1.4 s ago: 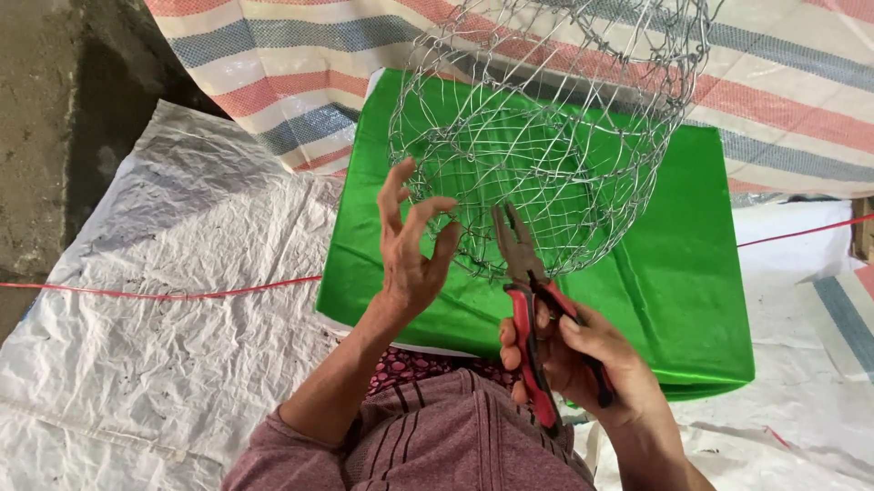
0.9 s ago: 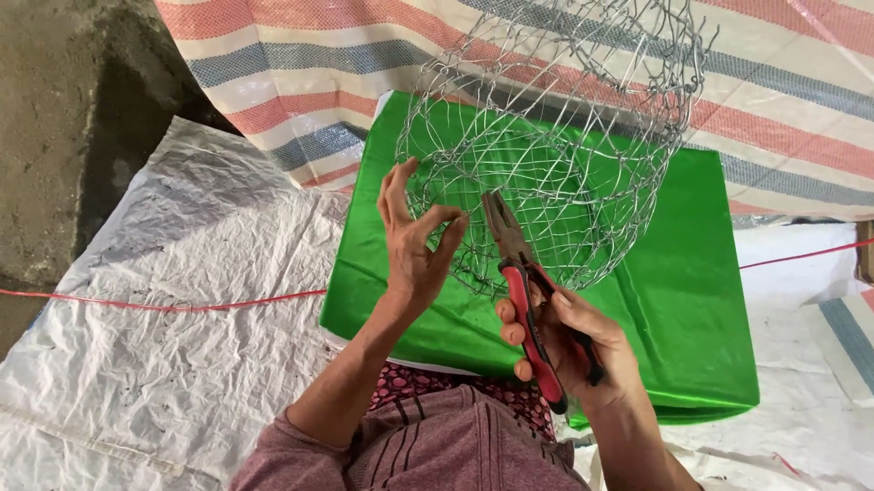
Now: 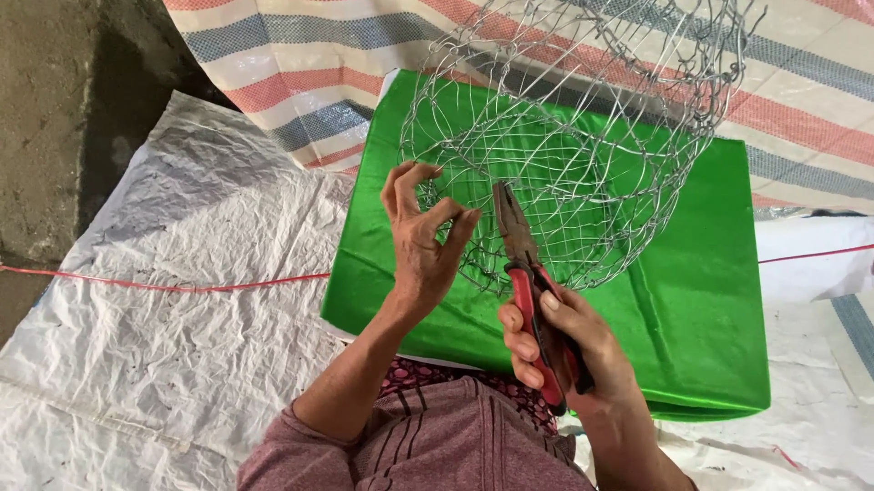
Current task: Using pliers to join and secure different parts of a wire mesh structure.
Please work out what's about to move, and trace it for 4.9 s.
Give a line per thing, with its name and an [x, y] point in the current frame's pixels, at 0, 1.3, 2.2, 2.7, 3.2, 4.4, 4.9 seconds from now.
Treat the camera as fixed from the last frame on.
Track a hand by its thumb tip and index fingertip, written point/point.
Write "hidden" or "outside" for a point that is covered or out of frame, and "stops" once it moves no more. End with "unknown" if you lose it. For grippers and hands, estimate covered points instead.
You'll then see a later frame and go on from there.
red and black pliers: [530, 284] [569, 330] [536, 265] [531, 257] [522, 254] [533, 253] [530, 252]
wire mesh basket: [574, 139] [604, 128] [595, 139] [587, 135] stops
left hand: [480, 213]/[463, 228] [457, 263]/[459, 263] [479, 191]/[484, 182] [475, 196]/[478, 185] [477, 194]/[474, 190] [477, 182]/[478, 187] [478, 184]/[475, 183]
right hand: [545, 298]/[516, 286] [582, 356]/[567, 350] [557, 286]/[516, 260] [554, 272]/[510, 239] [551, 261]/[503, 242] [543, 264]/[516, 264] [549, 265]/[513, 262]

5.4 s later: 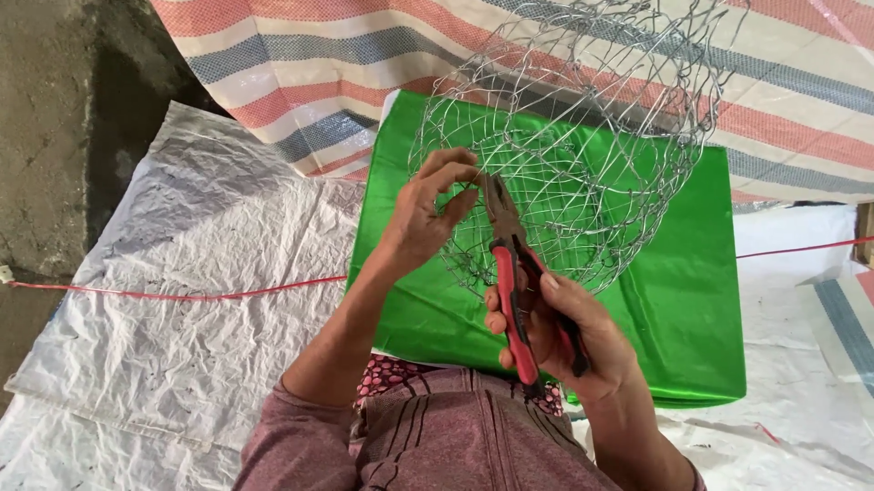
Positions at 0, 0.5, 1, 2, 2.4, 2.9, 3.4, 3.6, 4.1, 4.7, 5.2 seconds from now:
red and black pliers: [519, 270] [509, 269] [504, 269] [513, 262] [516, 264] [514, 266] [524, 279] [541, 269] [548, 262] [548, 256] [536, 260]
left hand: [477, 191]/[488, 185] [474, 192]/[481, 190] [455, 200]/[472, 192] [478, 190]/[478, 189] [475, 188]/[478, 188] [474, 193]/[479, 188] [476, 187]/[485, 190] [478, 190]/[487, 190] [485, 200]/[485, 204] stops
right hand: [547, 275]/[513, 283] [527, 282]/[499, 278] [518, 286]/[486, 264] [539, 270]/[498, 260] [528, 274]/[499, 267] [520, 283]/[500, 277] [542, 303]/[504, 274] [560, 289]/[523, 262] [580, 271]/[527, 257] [584, 270]/[550, 259] [562, 270]/[518, 242]

